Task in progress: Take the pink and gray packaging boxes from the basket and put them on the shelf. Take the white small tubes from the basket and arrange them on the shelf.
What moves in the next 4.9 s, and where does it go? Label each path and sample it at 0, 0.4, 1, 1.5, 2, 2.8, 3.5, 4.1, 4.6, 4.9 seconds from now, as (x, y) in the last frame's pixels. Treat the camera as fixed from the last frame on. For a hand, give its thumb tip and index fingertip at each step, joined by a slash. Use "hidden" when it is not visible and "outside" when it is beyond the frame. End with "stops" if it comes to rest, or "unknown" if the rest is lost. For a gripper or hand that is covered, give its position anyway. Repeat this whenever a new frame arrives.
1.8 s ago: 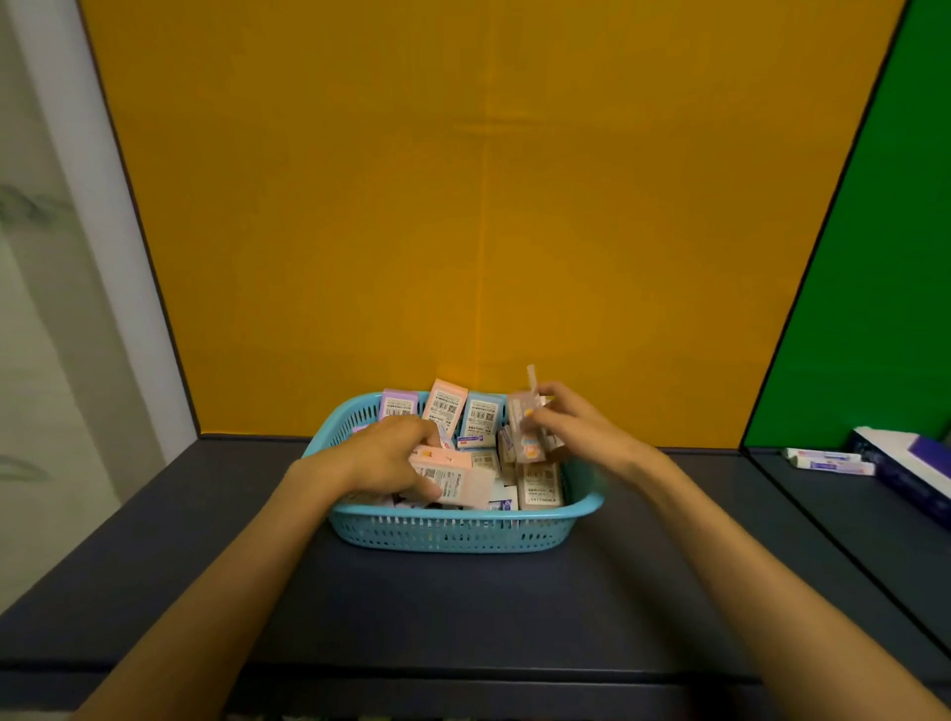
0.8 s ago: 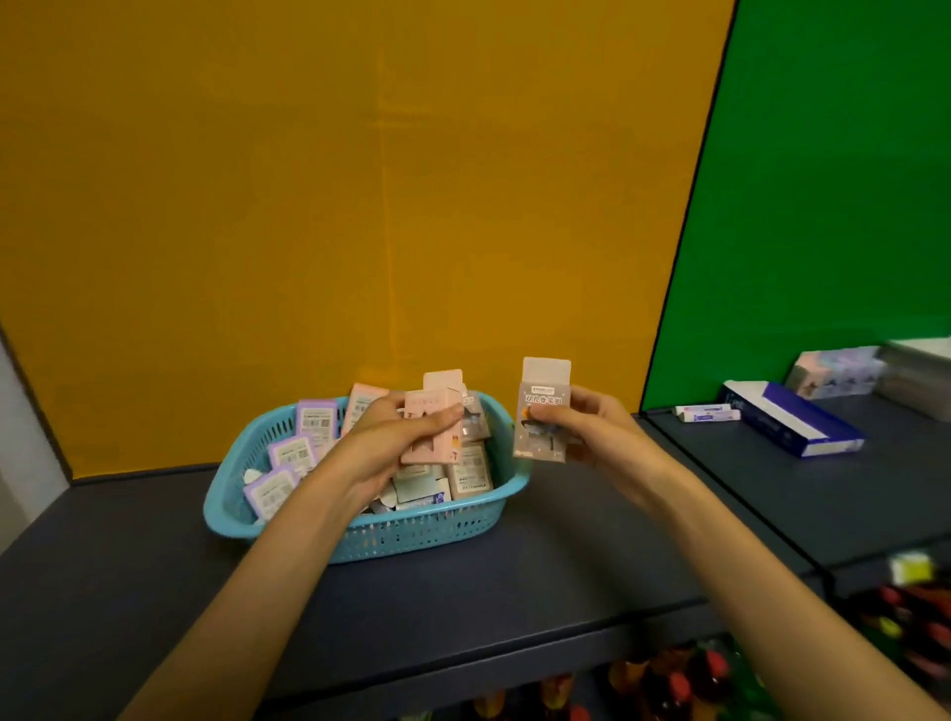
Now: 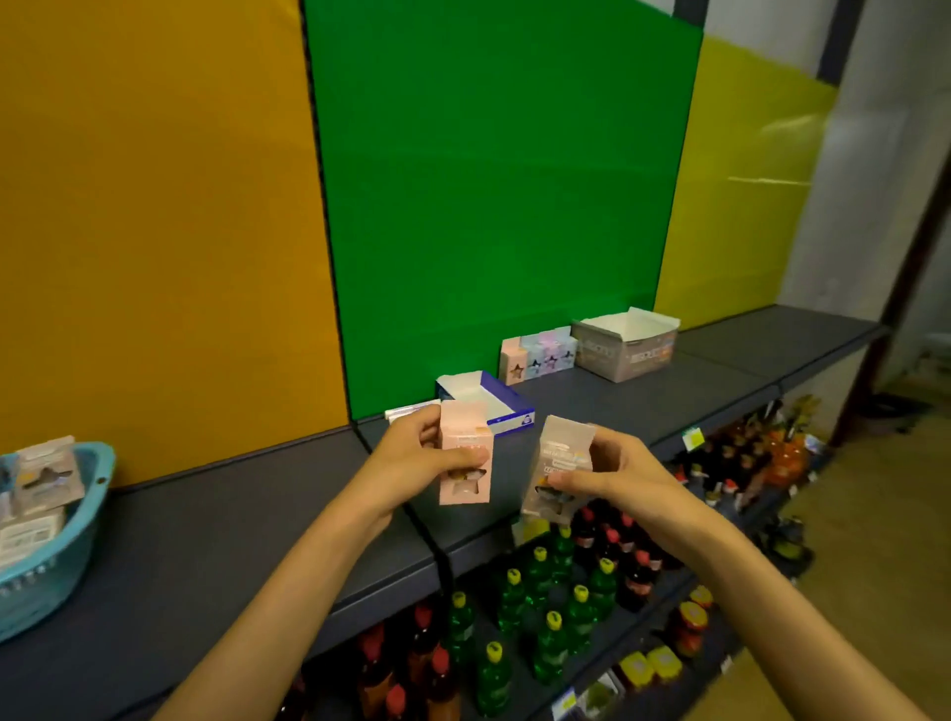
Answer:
pink box with star window: (465, 455) (573, 415) (567, 359) (567, 351) (566, 355) (560, 358) stops
gray box with star window: (559, 470) (658, 446) (615, 364) (592, 344) (587, 346) (598, 327) hidden hidden hidden hidden
left hand: (480, 462)/(475, 420) (581, 422)/(569, 392) (567, 365)/(559, 348) (566, 355)/(555, 337) (566, 354)/(553, 333) (535, 339)/(516, 328) (385, 447)/(343, 424) outside outside outside
right hand: (551, 481)/(545, 445) (653, 459)/(655, 433) (614, 369)/(611, 345) (588, 348)/(582, 327) (580, 345)/(573, 330) (544, 335)/(529, 324) (406, 425)/(381, 412) (146, 514)/(120, 491) outside outside

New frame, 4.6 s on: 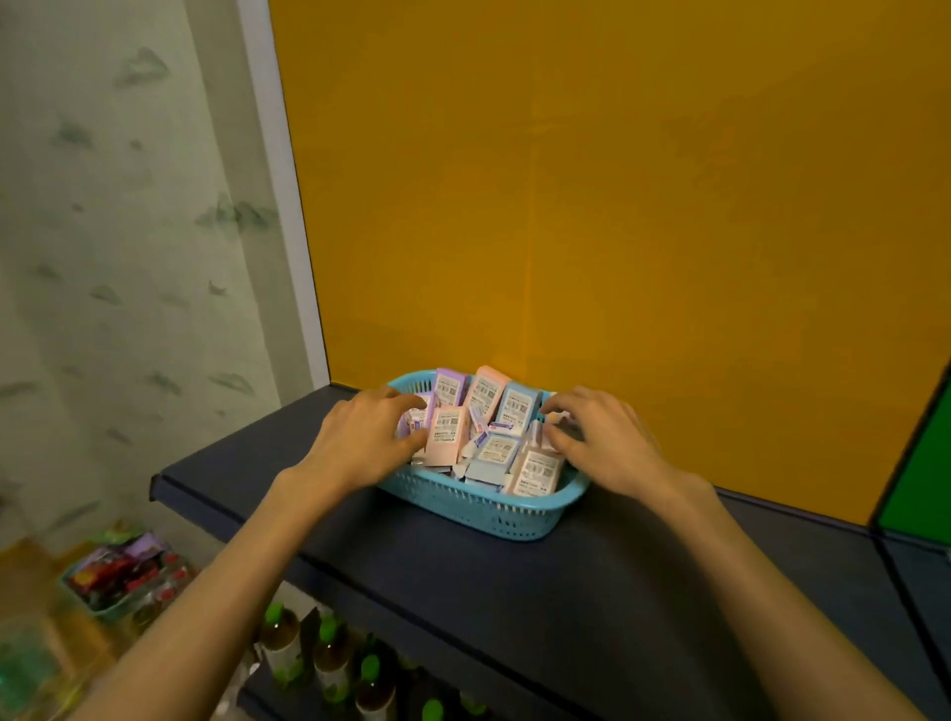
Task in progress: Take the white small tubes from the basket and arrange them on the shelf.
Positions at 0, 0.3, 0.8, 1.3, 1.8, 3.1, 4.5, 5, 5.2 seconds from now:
small white tube with blue label: hidden hidden (420, 435) (419, 413) (416, 392) (480, 382) outside outside outside
small white tube with blue label: hidden hidden hidden hidden (472, 442) (532, 424) outside outside outside
left hand: (428, 427)/(424, 400) (428, 431)/(429, 396) (424, 461)/(436, 421) (426, 430)/(423, 411) (422, 390)/(431, 391) (487, 384)/(492, 380) outside outside outside
right hand: (543, 425)/(540, 407) (531, 410)/(528, 396) (494, 416)/(497, 408) (488, 439)/(470, 436) (479, 447)/(467, 440) (530, 425)/(534, 425) outside outside outside

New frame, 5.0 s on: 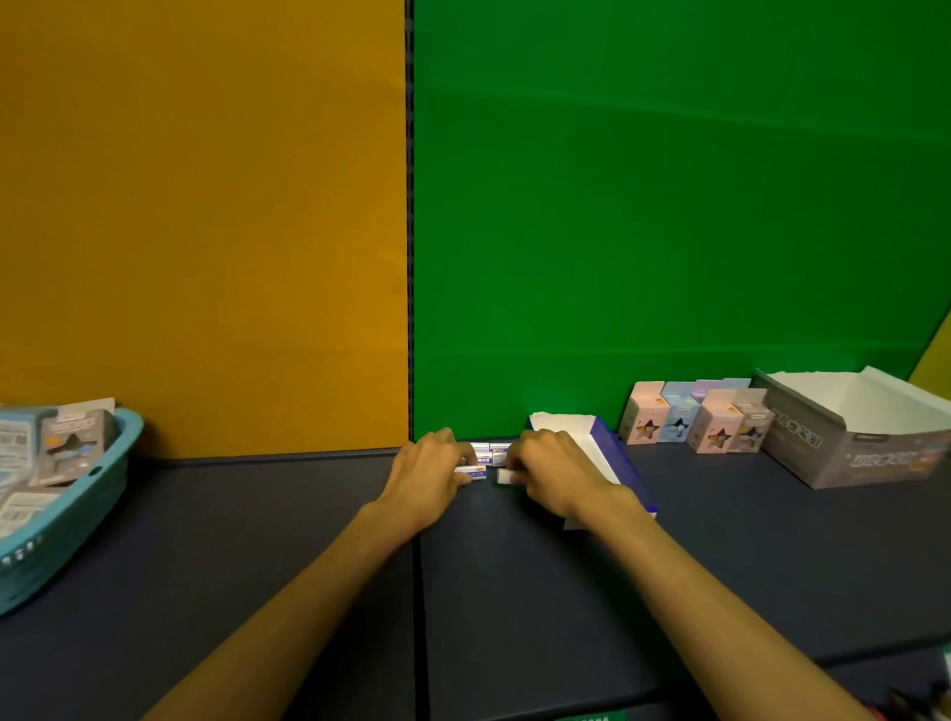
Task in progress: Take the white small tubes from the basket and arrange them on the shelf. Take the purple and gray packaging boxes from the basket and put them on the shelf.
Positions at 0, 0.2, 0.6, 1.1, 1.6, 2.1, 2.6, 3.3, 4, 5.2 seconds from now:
gray box with star window: (74, 442) (74, 442) (74, 442) (74, 442) (74, 442) (74, 442) (74, 442) (62, 442) (97, 441) outside
left hand: (473, 472)/(474, 453) (478, 467)/(479, 452) (484, 460)/(481, 444) (442, 452)/(434, 423) (206, 490)/(191, 447) outside outside outside outside outside
right hand: (517, 469)/(513, 464) (520, 457)/(510, 457) (512, 454)/(508, 451) (469, 443)/(464, 432) (253, 480)/(248, 452) outside outside (33, 441)/(46, 423) (61, 459)/(90, 416) outside

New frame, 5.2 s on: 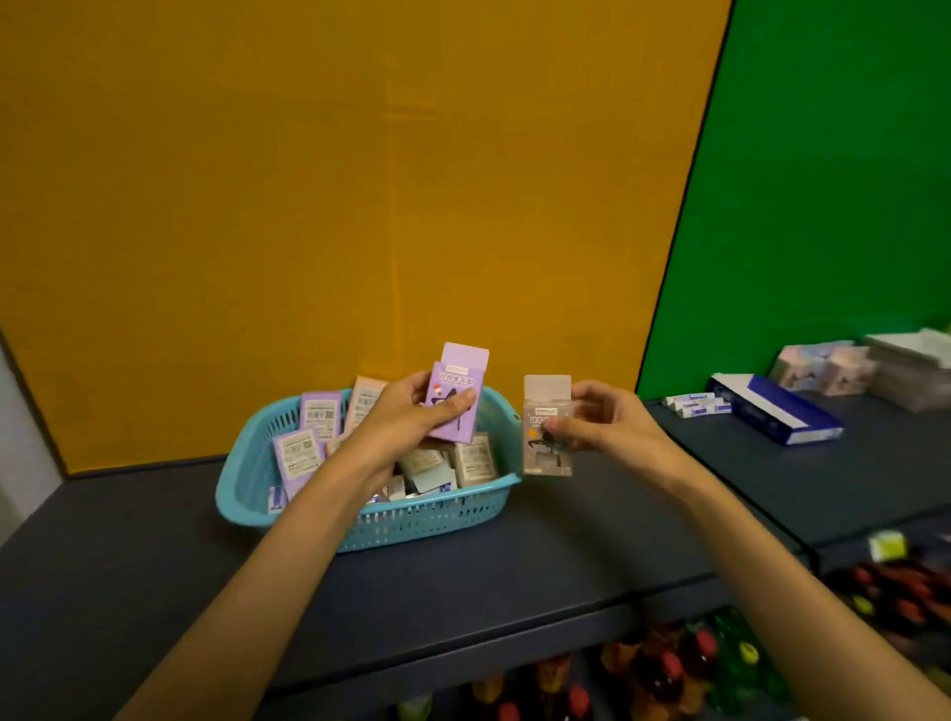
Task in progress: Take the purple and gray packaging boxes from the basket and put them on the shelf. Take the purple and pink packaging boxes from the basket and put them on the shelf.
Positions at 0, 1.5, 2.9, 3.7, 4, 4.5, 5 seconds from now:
purple box with star window: (456, 392) outside (802, 377) stops
gray box with star window: (547, 425) outside (818, 375) stops
left hand: (471, 395)/(465, 379) outside (816, 381)/(802, 359) (819, 372)/(789, 359) (792, 402)/(757, 382) (719, 508)/(665, 475) (534, 568)/(479, 526)
right hand: (546, 428)/(551, 405) outside (836, 367)/(823, 344) (826, 365)/(805, 357) (798, 386)/(774, 375) (715, 456)/(685, 441) (562, 467)/(539, 450)

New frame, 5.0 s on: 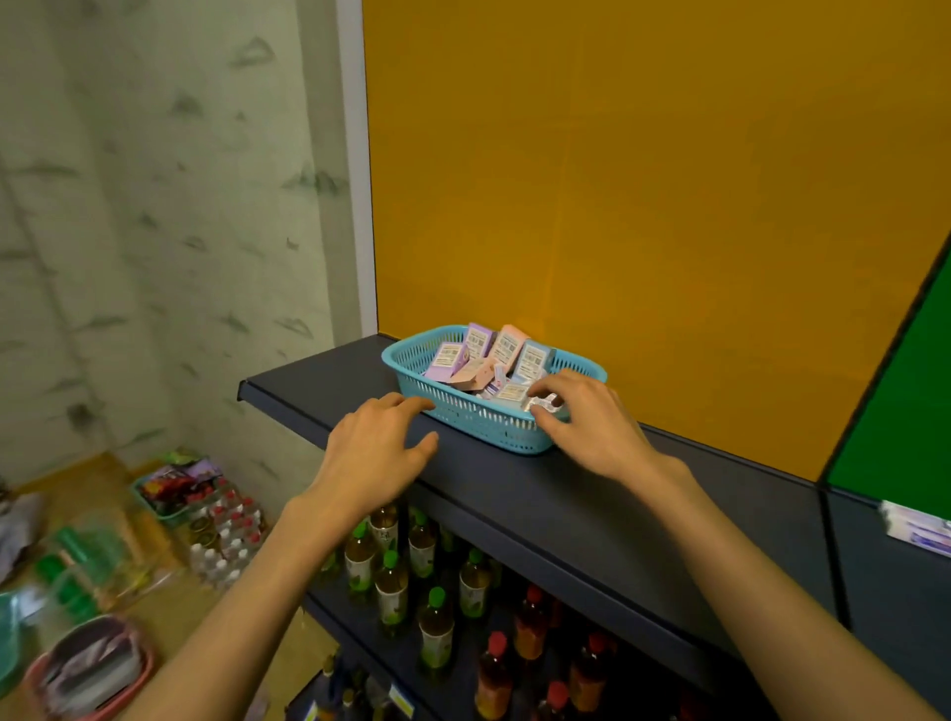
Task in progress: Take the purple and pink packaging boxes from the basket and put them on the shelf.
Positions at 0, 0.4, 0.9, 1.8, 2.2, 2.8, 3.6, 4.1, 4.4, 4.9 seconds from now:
purple box with star window: (447, 360) (447, 360) (449, 362) (456, 347) (454, 327) (469, 327) (739, 521) outside outside outside
pink box with star window: (471, 375) (471, 375) (471, 375) (471, 372) (471, 357) (488, 332) (810, 589) outside outside outside
left hand: (440, 428)/(434, 392) (428, 354)/(428, 330) (448, 371)/(460, 342) (451, 356)/(457, 336) (449, 325)/(451, 313) (463, 314)/(472, 307) (741, 513)/(765, 495) outside outside outside
right hand: (530, 405)/(528, 388) (505, 357)/(504, 346) (501, 356)/(498, 344) (467, 384)/(473, 359) (474, 365)/(477, 352) (488, 330)/(502, 321) (809, 583)/(847, 552) outside outside outside

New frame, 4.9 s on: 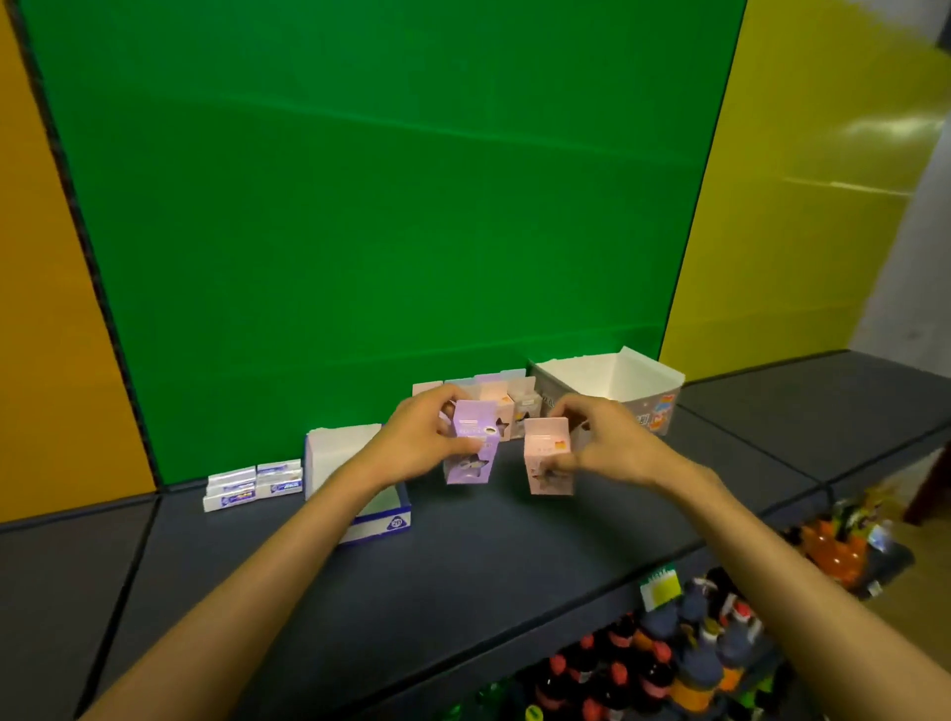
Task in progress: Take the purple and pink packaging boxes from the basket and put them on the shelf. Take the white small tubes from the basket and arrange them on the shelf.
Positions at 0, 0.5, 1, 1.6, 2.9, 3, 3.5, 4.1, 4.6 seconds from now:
purple box with star window: (471, 442) (498, 418) (510, 422) hidden hidden hidden hidden hidden hidden
pink box with star window: (548, 456) (544, 414) (542, 412) (559, 390) hidden hidden hidden hidden hidden
left hand: (481, 447)/(474, 412) (503, 423)/(489, 391) (516, 418)/(496, 388) (456, 402)/(432, 380) outside unknown
right hand: (545, 465)/(547, 430) (543, 416)/(541, 387) (535, 413)/(528, 381) (483, 407)/(469, 391) outside outside outside outside outside

